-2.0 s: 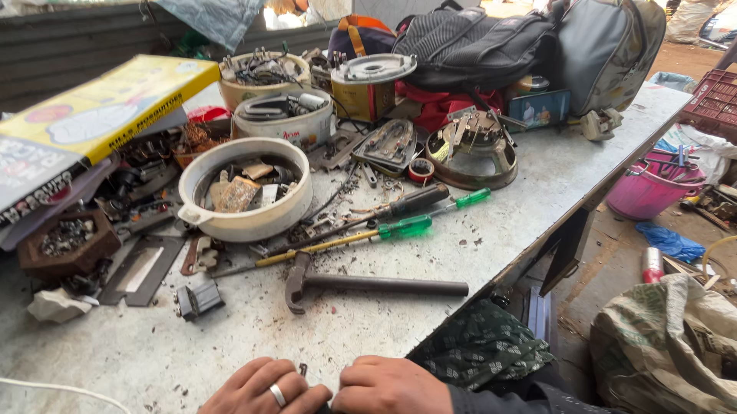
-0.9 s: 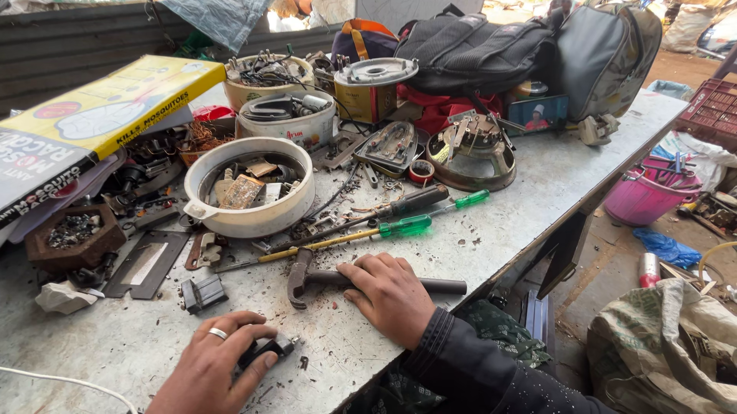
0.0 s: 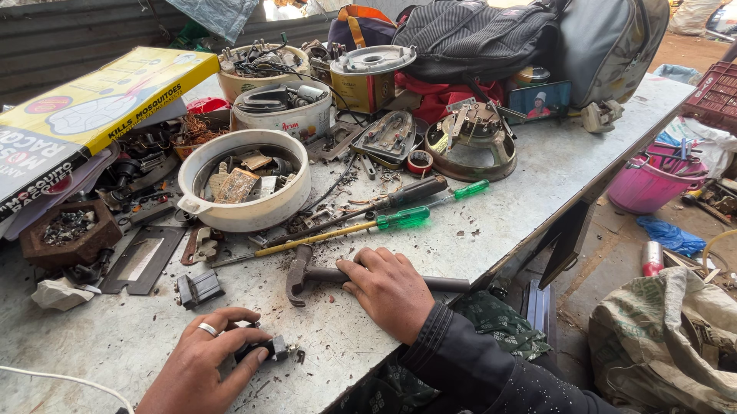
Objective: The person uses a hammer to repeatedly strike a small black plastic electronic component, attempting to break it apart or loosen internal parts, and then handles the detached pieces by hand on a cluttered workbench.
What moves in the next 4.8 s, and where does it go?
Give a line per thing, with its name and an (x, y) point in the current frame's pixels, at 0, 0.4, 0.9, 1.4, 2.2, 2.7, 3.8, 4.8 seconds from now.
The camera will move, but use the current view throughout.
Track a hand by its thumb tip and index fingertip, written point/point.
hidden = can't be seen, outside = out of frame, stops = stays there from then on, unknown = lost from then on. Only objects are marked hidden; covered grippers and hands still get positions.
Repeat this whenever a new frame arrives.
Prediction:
metal claw hammer: (368, 278) (368, 279) (382, 312) (377, 309) (349, 327) (350, 341) (354, 271) (357, 269)
small black plastic electronic component: (263, 348) (263, 351) (270, 347) (264, 339) (261, 339) (258, 333) (262, 338) (341, 410)
left hand: (266, 357)/(269, 335) (266, 356)/(268, 337) (269, 349)/(268, 340) (264, 343)/(260, 334) (262, 345)/(256, 337) (257, 337)/(250, 331) (261, 344)/(252, 336) outside/(323, 387)
right hand: (345, 288)/(342, 262) (344, 289)/(342, 262) (374, 337)/(351, 287) (372, 325)/(340, 280) (358, 341)/(311, 304) (362, 361)/(304, 332) (335, 280)/(296, 264) outside/(361, 410)

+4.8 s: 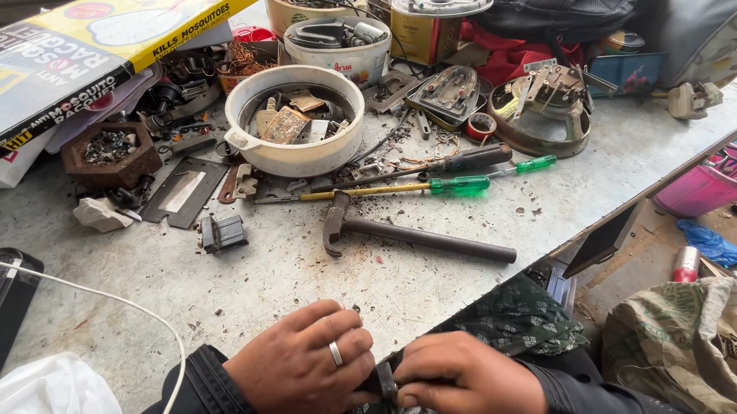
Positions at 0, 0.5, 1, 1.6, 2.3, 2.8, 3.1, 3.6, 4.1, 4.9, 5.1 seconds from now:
small black plastic electronic component: (379, 383) (302, 323) (315, 331) (316, 331) (318, 323) (315, 323) (316, 324) stops
left hand: (365, 390)/(362, 357) (322, 328)/(308, 321) (330, 347)/(314, 323) (330, 351)/(315, 318) (325, 340)/(326, 304) (325, 336)/(320, 305) (327, 340)/(320, 308) (328, 342)/(321, 311) stops
right hand: (405, 402)/(398, 385) (338, 332)/(327, 298) (347, 323)/(347, 325) (342, 332)/(361, 331) (346, 342)/(340, 308) (351, 338)/(344, 310) (349, 340)/(344, 314) (347, 343)/(344, 319) stops

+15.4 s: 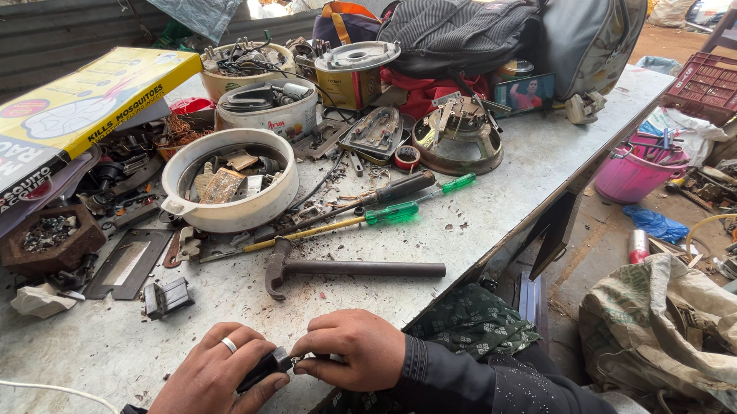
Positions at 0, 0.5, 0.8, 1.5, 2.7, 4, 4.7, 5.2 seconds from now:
metal claw hammer: (347, 268) (347, 268) (347, 268) (347, 268) (371, 290) (387, 328) (350, 266) (350, 266)
small black plastic electronic component: (268, 367) (269, 367) (269, 366) (267, 360) (272, 363) (261, 354) (266, 347) (278, 371)
left hand: (285, 380)/(274, 352) (285, 381)/(275, 350) (285, 380)/(276, 350) (282, 374)/(272, 344) (270, 365)/(277, 347) (260, 356)/(262, 342) (263, 354)/(269, 331) (270, 380)/(272, 349)
right hand: (300, 375)/(296, 362) (301, 374)/(297, 361) (301, 375)/(297, 361) (301, 365)/(300, 347) (359, 293)/(342, 265) (376, 336)/(321, 308) (287, 364)/(287, 342) (304, 377)/(308, 376)

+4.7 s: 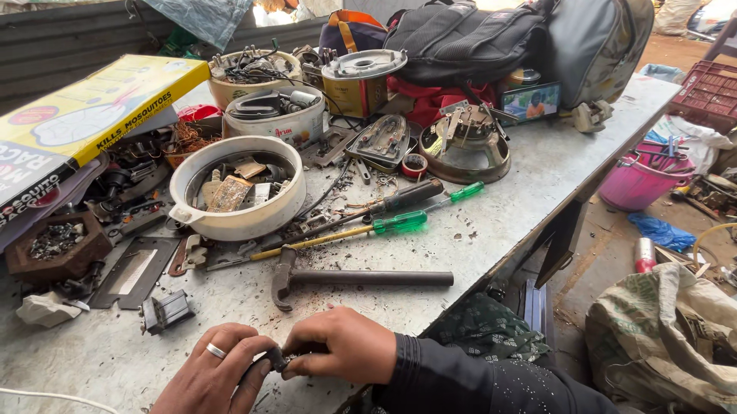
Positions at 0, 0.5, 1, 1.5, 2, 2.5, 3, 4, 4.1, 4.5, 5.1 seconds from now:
small black plastic electronic component: (267, 359) (279, 384) (271, 384) (262, 383) (311, 412) (265, 370) stops
left hand: (264, 366)/(270, 342) (271, 392)/(273, 360) (284, 396)/(294, 379) (282, 392)/(274, 365) (296, 410)/(305, 390) (284, 383)/(274, 347) stops
right hand: (288, 378)/(288, 354) (305, 391)/(309, 389) unknown

